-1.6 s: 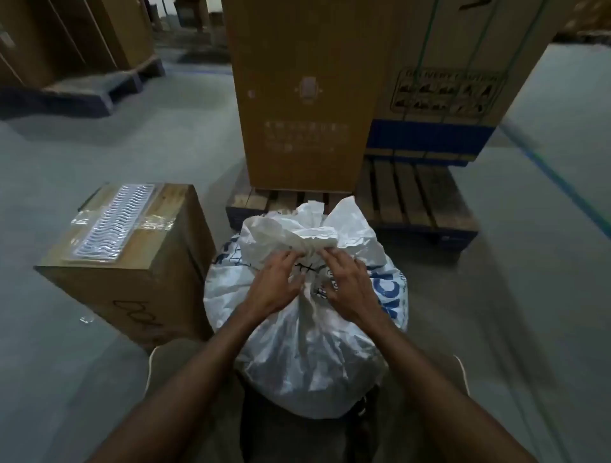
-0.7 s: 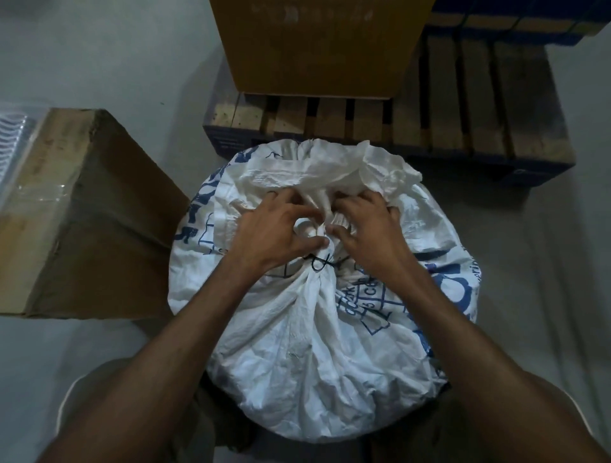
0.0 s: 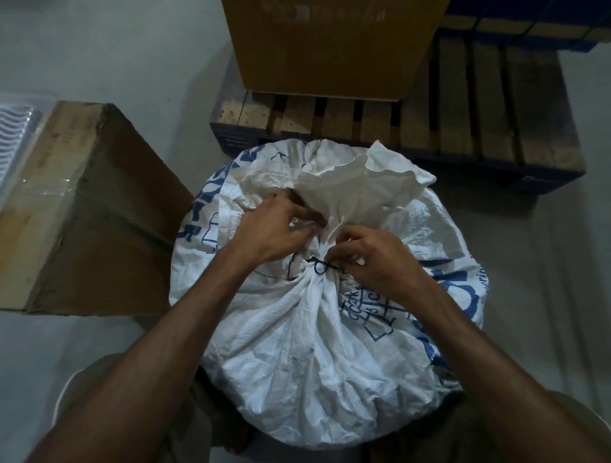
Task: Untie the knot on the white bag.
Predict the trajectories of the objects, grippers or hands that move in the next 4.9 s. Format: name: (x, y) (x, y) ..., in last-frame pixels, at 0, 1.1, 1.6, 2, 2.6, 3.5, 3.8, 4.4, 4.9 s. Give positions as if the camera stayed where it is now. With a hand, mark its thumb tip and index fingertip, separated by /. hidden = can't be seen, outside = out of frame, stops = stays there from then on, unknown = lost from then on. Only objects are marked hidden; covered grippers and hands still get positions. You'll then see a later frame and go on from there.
thin black rope: (322, 263) (326, 265) (325, 267) (322, 267) (323, 267) (325, 262) (327, 262) (326, 255) (322, 248)
left hand: (318, 223)/(325, 216) (322, 243)/(326, 236) (324, 250)/(328, 234) (320, 251)/(326, 234) (323, 250)/(328, 233) (332, 270)/(325, 234) (333, 269)/(325, 233) (315, 229)/(324, 222) (324, 227)/(319, 224)
right hand: (332, 262)/(324, 255) (345, 260)/(337, 256) (339, 263)/(333, 255) (334, 265)/(329, 258) (335, 262)/(339, 258) (340, 258)/(336, 249) (344, 259)/(333, 247) (357, 231)/(349, 229) (334, 241)/(340, 233)

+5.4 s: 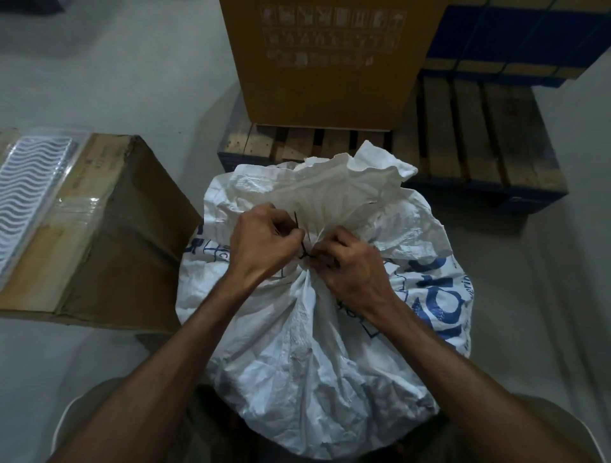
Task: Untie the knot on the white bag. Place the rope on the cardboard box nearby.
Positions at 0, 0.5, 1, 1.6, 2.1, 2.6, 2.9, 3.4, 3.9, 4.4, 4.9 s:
thin black rope: (304, 248) (312, 251) (312, 255) (314, 250) (315, 245) (326, 266) (348, 301) (345, 458) (206, 453) (30, 253) (0, 185)
left hand: (300, 230)/(300, 232) (297, 259)/(306, 256) (308, 264)/(304, 265) (305, 252)/(299, 254) (298, 243)/(299, 251) (287, 258)/(288, 262) (292, 340)/(285, 295) outside/(326, 452) outside outside outside
right hand: (307, 257)/(315, 253) (317, 262)/(321, 259) (323, 264)/(321, 260) (320, 251)/(322, 250) (321, 250)/(323, 251) (334, 272)/(329, 268) (357, 329)/(354, 327) outside outside/(242, 434) (52, 230)/(65, 233) outside/(11, 154)

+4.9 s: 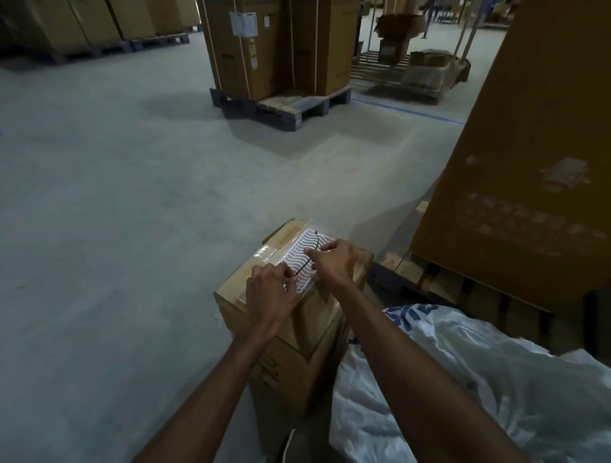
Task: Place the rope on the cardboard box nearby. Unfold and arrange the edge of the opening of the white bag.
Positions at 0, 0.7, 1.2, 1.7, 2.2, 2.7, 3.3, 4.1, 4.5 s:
white woven sack with blue print: (468, 391) (468, 391) (468, 391) (468, 391) (433, 441) (446, 452) outside (442, 453) (434, 453)
thin black rope: (307, 262) (297, 275) stops
left hand: (293, 279)/(290, 276) (324, 312)/(321, 288) outside outside outside/(486, 451) outside outside outside outside/(518, 445)
right hand: (304, 247)/(321, 247) (349, 292)/(354, 293) outside outside outside outside outside outside outside

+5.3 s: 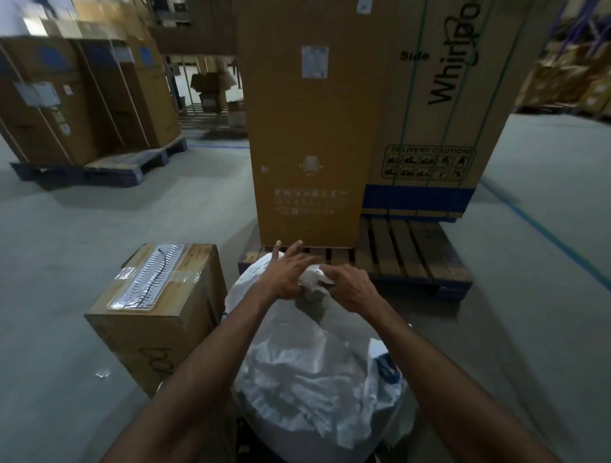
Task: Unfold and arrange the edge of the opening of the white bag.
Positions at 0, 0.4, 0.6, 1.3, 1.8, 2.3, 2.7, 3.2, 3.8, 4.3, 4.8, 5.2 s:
white woven sack with blue print: (315, 358) (312, 377) (309, 375) (312, 346) (315, 341) (318, 346) (322, 342) (318, 335) (326, 342) (323, 348) (326, 333) (322, 310)
left hand: (307, 288)/(318, 257) (285, 282)/(288, 268) (263, 277)/(266, 271) (274, 241)/(277, 242) (282, 233)/(291, 228) (329, 234)/(333, 234) (305, 229)/(314, 220) (311, 243)/(313, 233) (290, 256)/(285, 245) (302, 250)/(300, 238) (297, 233)/(299, 236) (313, 228)/(307, 235)
right hand: (322, 281)/(320, 272) (328, 289)/(333, 277) (336, 287)/(335, 283) (338, 269)/(342, 260) (354, 266)/(354, 247) (354, 247)/(376, 216) (410, 256)/(418, 250) (412, 254)/(414, 224) (403, 236)/(399, 231) (338, 254)/(333, 254) (327, 231)/(329, 232) (335, 226)/(327, 233)

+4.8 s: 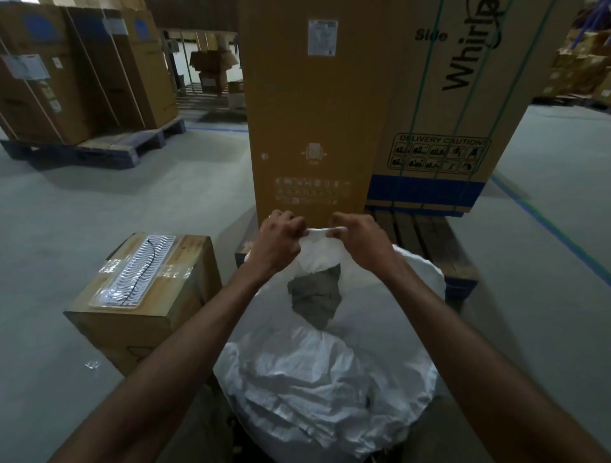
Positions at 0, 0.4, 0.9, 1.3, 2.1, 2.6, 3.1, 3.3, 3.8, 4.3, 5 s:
white woven sack with blue print: (327, 347) (324, 322) (331, 320) (333, 321) (326, 321) (328, 326) (327, 336) (327, 339) (326, 339) (326, 337) (331, 323)
left hand: (298, 231)/(300, 234) (315, 225)/(309, 232) (327, 219)/(325, 223) (318, 231)/(310, 234) (301, 246)/(297, 228) (305, 236)/(302, 242) (306, 257)/(311, 256) (298, 262)/(297, 269) (335, 252)/(331, 258) (320, 239)/(314, 245) (338, 229)/(337, 228)
right hand: (332, 230)/(335, 232) (341, 223)/(331, 230) (334, 224)/(332, 228) (335, 213)/(342, 220) (345, 239)/(346, 248) (323, 242)/(325, 239) (328, 249)/(336, 265) (325, 261)/(336, 252) (340, 230)/(342, 249) (344, 245)/(351, 259) (353, 225)/(354, 244)

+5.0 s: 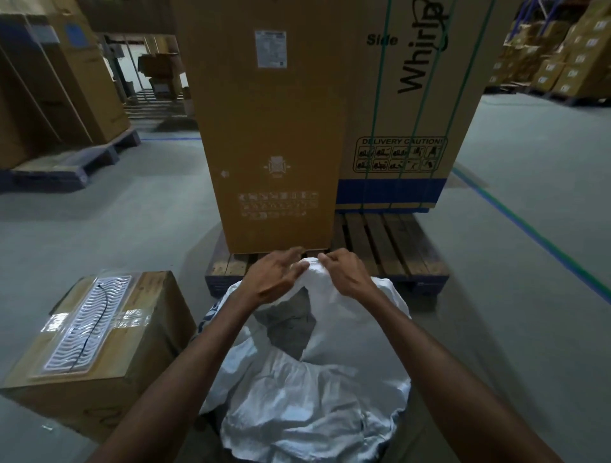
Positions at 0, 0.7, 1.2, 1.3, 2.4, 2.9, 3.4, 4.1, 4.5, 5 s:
white woven sack with blue print: (307, 363) (316, 343) (311, 357) (312, 358) (313, 371) (313, 372) (308, 374) (304, 379) (300, 378) (300, 373)
left hand: (305, 260)/(304, 256) (317, 245)/(320, 248) (316, 238)/(312, 246) (325, 249)/(323, 250) (327, 264)/(321, 264) (332, 257)/(325, 264) (329, 258)/(320, 270) (333, 264)/(312, 287) (348, 285)/(338, 283) (339, 273)/(331, 279)
right hand: (320, 254)/(323, 274) (320, 239)/(324, 259) (329, 239)/(331, 258) (326, 236)/(323, 255) (332, 256)/(327, 277) (342, 253)/(342, 272) (344, 258)/(349, 287) (349, 272)/(345, 298) (355, 265)/(358, 292) (362, 285)/(349, 306)

